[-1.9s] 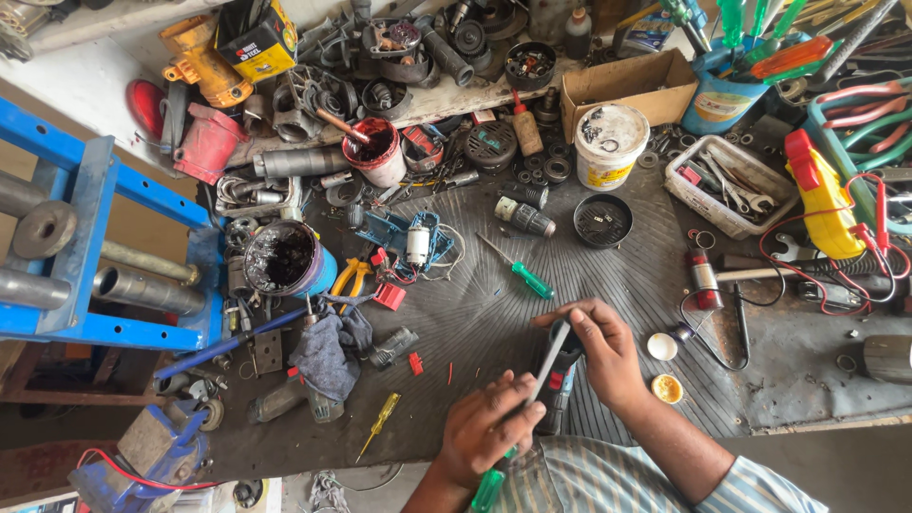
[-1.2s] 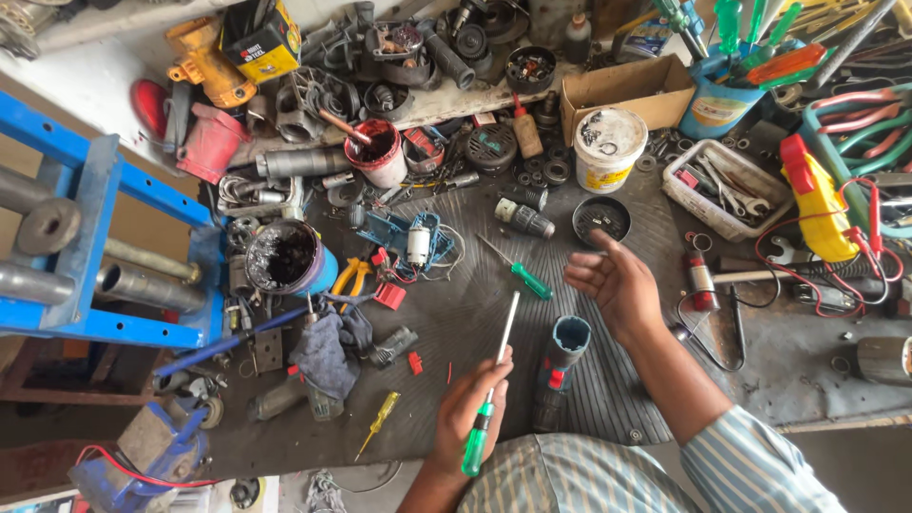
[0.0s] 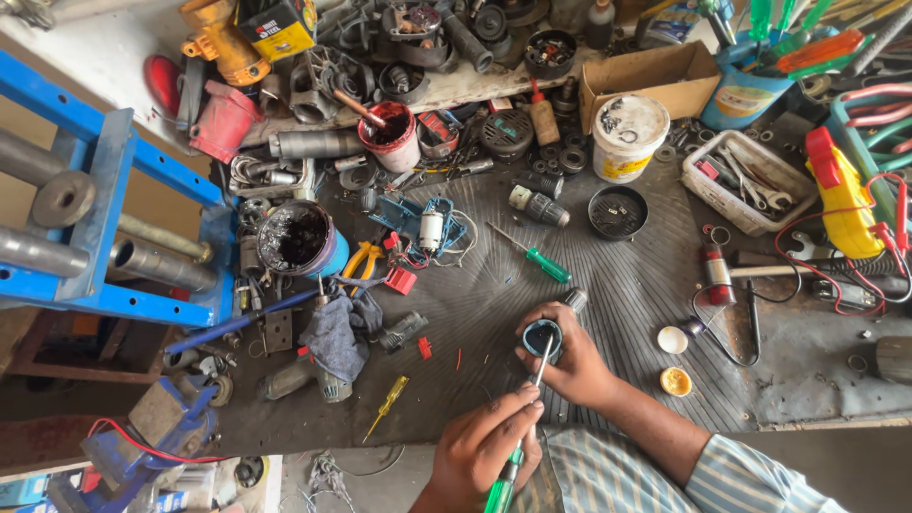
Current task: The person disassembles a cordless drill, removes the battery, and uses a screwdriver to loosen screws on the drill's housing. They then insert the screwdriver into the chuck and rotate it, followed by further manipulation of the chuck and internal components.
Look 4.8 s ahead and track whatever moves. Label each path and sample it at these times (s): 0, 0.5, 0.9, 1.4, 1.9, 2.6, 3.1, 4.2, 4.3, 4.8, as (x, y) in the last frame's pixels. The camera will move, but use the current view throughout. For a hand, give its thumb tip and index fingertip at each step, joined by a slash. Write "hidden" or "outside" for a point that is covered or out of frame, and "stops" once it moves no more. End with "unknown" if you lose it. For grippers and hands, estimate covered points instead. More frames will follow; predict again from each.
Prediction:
green-handled screwdriver: (522, 432) (534, 406) (539, 394) (518, 428) (504, 430) (499, 435) (507, 418) (538, 396) (540, 395) (519, 390)
blue-grey cordless drill: (551, 329) (563, 318) (564, 316) (557, 330) (552, 336) (547, 338) (548, 343) (574, 368) (575, 368) (553, 360)
left hand: (527, 421)/(533, 400) (543, 401)/(551, 371) (550, 390)/(557, 357) (524, 421)/(535, 389) (506, 424)/(520, 401) (512, 422)/(519, 407) (521, 419)/(530, 403) (567, 420)/(569, 368) (569, 424)/(573, 371) (557, 402)/(536, 355)
right hand: (521, 354)/(530, 321) (543, 333)/(546, 303) (544, 330)/(548, 301) (533, 356)/(535, 326) (526, 362)/(529, 333) (521, 368)/(525, 338) (527, 377)/(527, 340) (593, 408)/(600, 388) (596, 406)/(601, 390) (630, 227)/(636, 224)

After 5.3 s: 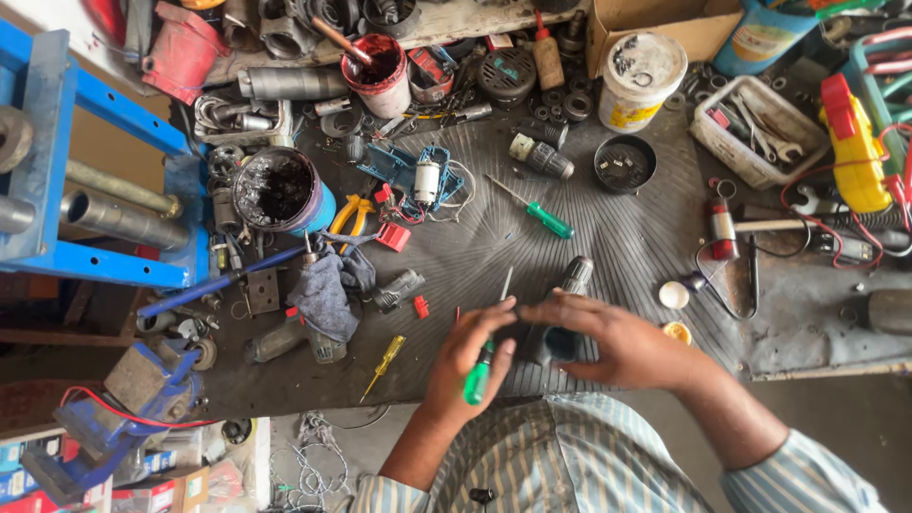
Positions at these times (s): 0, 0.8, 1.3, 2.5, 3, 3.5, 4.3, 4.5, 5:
green-handled screwdriver: (489, 349) (428, 308) (456, 317) (504, 333) (505, 328) (526, 305) (526, 294) (525, 297) (535, 287)
blue-grey cordless drill: (560, 316) (541, 303) stops
left hand: (510, 341)/(508, 309) (446, 316)/(431, 294) (473, 325)/(449, 287) (518, 329)/(522, 307) (518, 328)/(525, 314) (477, 293)/(485, 269) (548, 313)/(541, 275) (514, 311)/(543, 270) (529, 310)/(548, 272)
right hand: (565, 370)/(537, 310) (538, 381)/(561, 326) (522, 378)/(554, 354) (522, 325)/(509, 306) (501, 314)/(499, 332) (526, 304)/(522, 306) (520, 310)/(523, 296) (522, 308)/(517, 293) (529, 301)/(526, 292)

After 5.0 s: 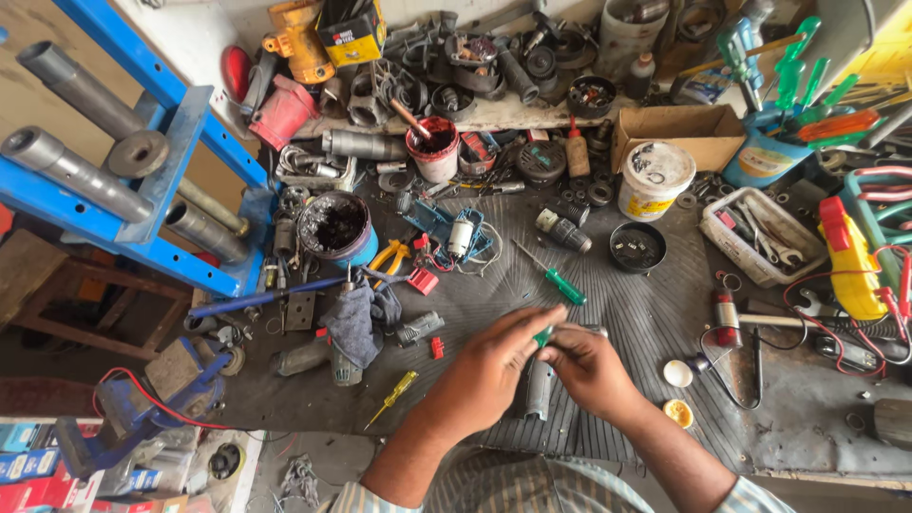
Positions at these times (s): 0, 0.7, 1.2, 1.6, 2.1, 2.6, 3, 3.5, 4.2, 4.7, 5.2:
green-handled screwdriver: (543, 338) (533, 348) (540, 351) (543, 344) (544, 355) (535, 345) (541, 350) (546, 356) (541, 343) (603, 325) (609, 316)
left hand: (534, 350)/(554, 316) (532, 356)/(547, 325) (546, 363)/(564, 324) (542, 353)/(562, 308) (547, 368)/(560, 340) (540, 364)/(551, 320) (530, 364)/(547, 324) (545, 379)/(558, 337) (525, 353)/(521, 310) (527, 378)/(521, 372) (526, 372)/(525, 380)
right hand: (538, 356)/(536, 348) (538, 359)/(537, 347) (539, 363)/(536, 346) (538, 355)/(531, 339) (535, 367)/(531, 357) (537, 367)/(535, 339) (541, 360)/(537, 348) (538, 369)/(538, 359) (532, 365)/(534, 356) (582, 327)/(585, 306) (657, 300)/(613, 315)

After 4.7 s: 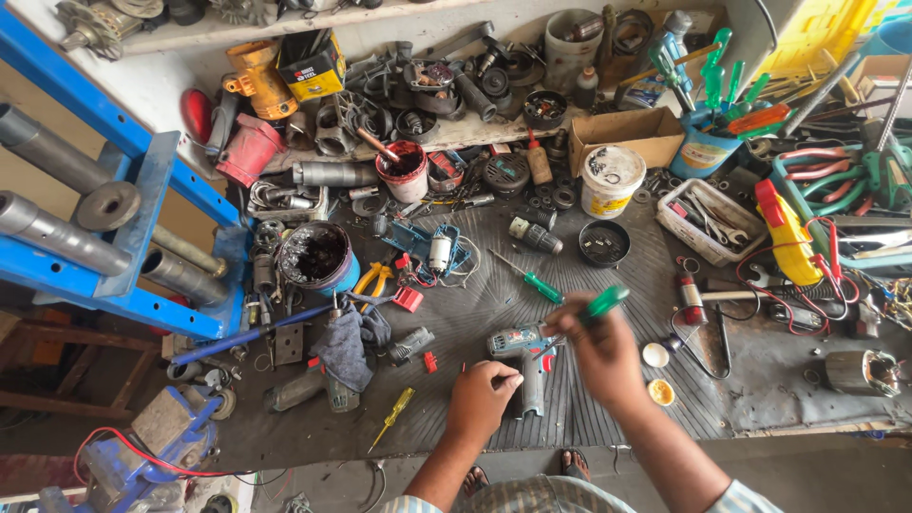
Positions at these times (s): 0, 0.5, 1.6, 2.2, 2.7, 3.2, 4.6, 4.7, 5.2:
green-handled screwdriver: (584, 318) (589, 309) (574, 316) (582, 317) (561, 313) (571, 311) stops
left hand: (519, 378)/(513, 373) (518, 373)/(517, 381) (535, 337)/(534, 338) (580, 259)/(589, 254) (594, 313)/(565, 291) (595, 316)/(572, 288) (588, 326)/(592, 277) (579, 325)/(591, 275) (583, 316)/(587, 282)
right hand: (566, 322)/(565, 303) (628, 288)/(592, 307) (582, 313)/(570, 322) (554, 319)/(563, 321) (556, 331)/(560, 318) (560, 332)/(563, 316) (559, 325)/(567, 312) (561, 325)/(565, 310) (555, 329)/(551, 317)

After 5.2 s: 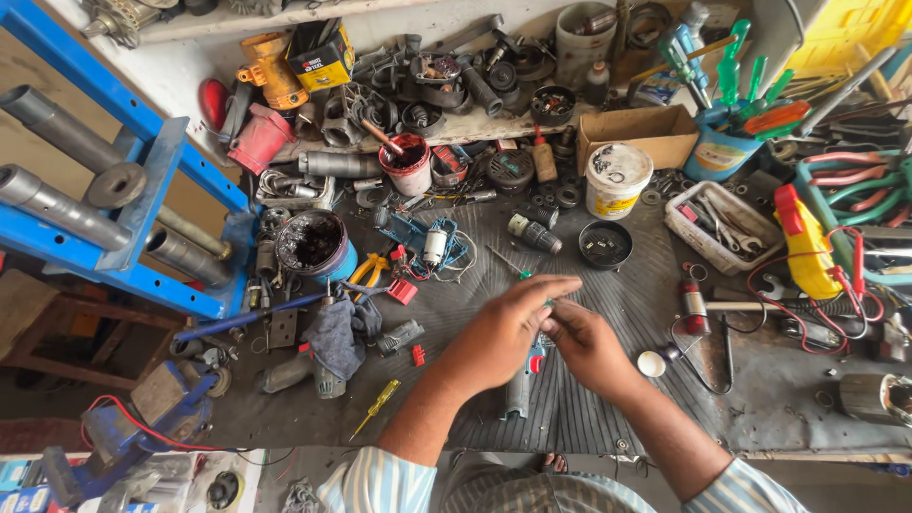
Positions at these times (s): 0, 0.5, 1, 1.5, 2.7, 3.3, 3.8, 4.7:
green-handled screwdriver: (549, 305) (549, 307) (540, 307) (533, 307) (505, 289) (533, 313) (534, 295) (544, 282)
left hand: (557, 314)/(563, 280) (575, 317)/(558, 285) (545, 330)/(555, 306) (552, 332)/(551, 313) (528, 299)/(523, 297) (541, 343)/(535, 312) (549, 366)/(531, 307) (560, 286)/(555, 256)
right hand: (541, 329)/(537, 317) (541, 331)/(541, 323) (538, 339)/(535, 333) (539, 340)/(536, 331) (608, 248)/(606, 239) (543, 289)/(528, 289) (540, 270)/(539, 289) (534, 299)/(538, 288)

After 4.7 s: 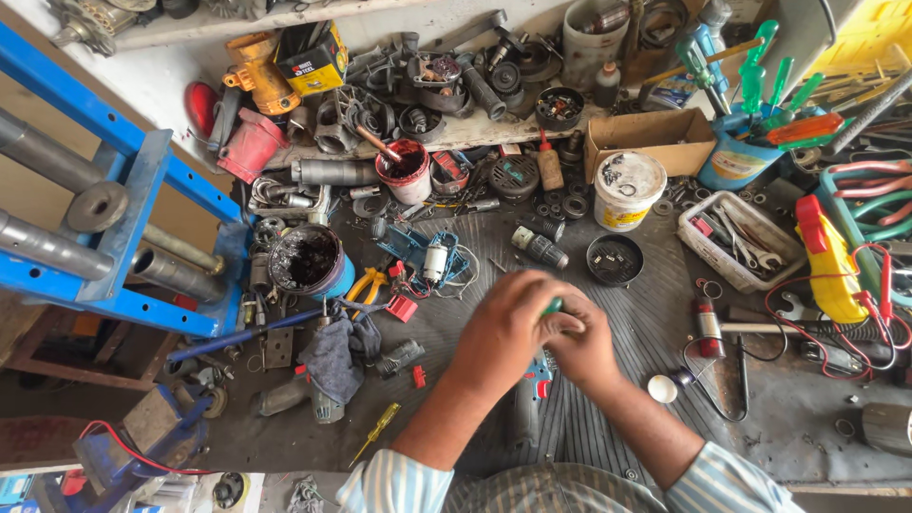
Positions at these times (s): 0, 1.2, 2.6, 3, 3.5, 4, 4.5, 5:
green-handled screwdriver: (551, 308) (543, 292) (523, 293) (536, 306) (544, 310) (533, 311) (522, 306) (531, 303)
left hand: (569, 322)/(564, 288) (557, 298)/(561, 262) (567, 308)/(564, 264) (557, 302)/(555, 275) (536, 308)/(564, 279) (550, 323)/(554, 282) (543, 323)/(544, 308) (539, 320)/(529, 312)
right hand: (540, 321)/(544, 308) (541, 324)/(542, 305) (537, 318)/(548, 301) (535, 327)/(542, 308) (538, 327)/(534, 322) (534, 327)/(529, 320) (528, 341)/(522, 326) (534, 349)/(538, 329)

